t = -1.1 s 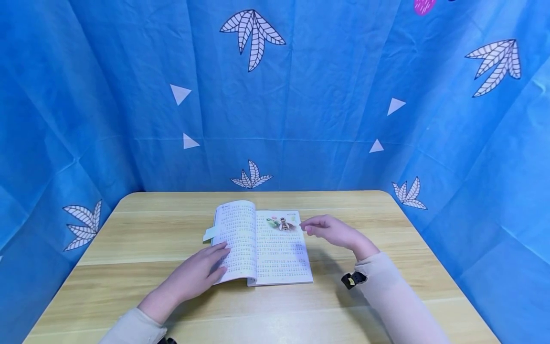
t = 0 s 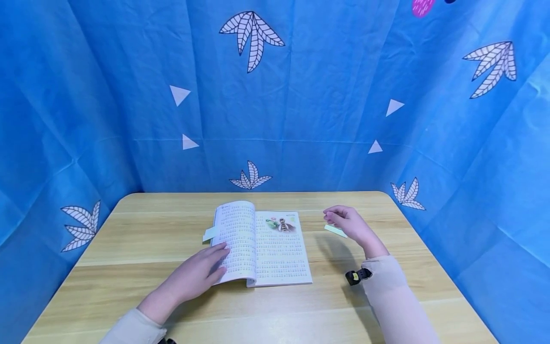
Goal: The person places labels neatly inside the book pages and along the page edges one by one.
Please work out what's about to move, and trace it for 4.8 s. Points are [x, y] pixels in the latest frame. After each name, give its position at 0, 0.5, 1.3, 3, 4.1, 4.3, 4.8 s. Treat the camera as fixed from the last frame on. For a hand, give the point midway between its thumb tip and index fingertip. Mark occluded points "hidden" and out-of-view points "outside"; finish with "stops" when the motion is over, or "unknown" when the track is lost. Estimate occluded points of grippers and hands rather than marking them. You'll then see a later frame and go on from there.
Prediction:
right hand: [324, 214] [328, 214] [329, 223] [332, 232] stops

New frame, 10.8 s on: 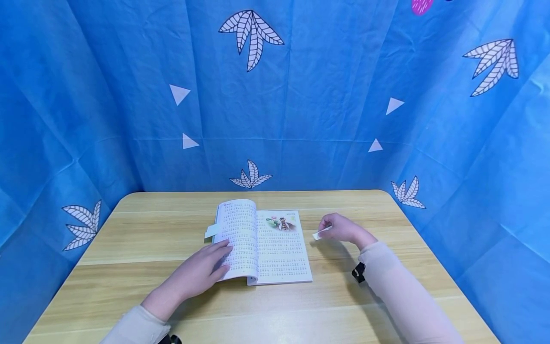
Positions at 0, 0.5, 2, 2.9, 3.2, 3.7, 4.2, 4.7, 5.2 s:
single pale green sticky label: [321, 234] [317, 238] [303, 248] [300, 255] [300, 255] [301, 255] [301, 255] [306, 256] [307, 256]
right hand: [317, 235] [315, 238] [302, 249] [299, 255] [299, 255] [299, 256] [299, 256] [296, 257] [295, 252]

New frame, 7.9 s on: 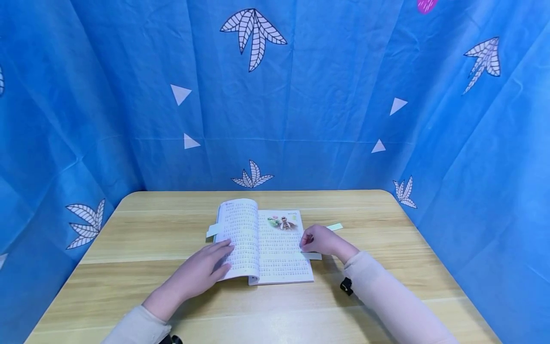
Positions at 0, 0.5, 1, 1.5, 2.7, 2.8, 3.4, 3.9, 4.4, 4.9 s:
left hand: [228, 257] [227, 252] [225, 250] [223, 248] [219, 245] [220, 245] [220, 246] [222, 248] [227, 248] [237, 249]

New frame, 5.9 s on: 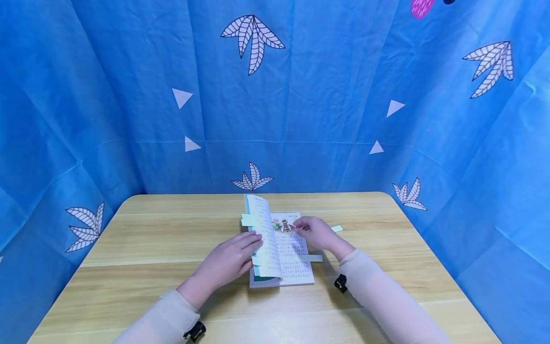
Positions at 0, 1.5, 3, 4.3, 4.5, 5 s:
left hand: [255, 253] [281, 253] [301, 257] [279, 257] [275, 257] [269, 259]
right hand: [291, 229] [286, 219] [289, 222] [298, 225] [301, 223] [303, 224]

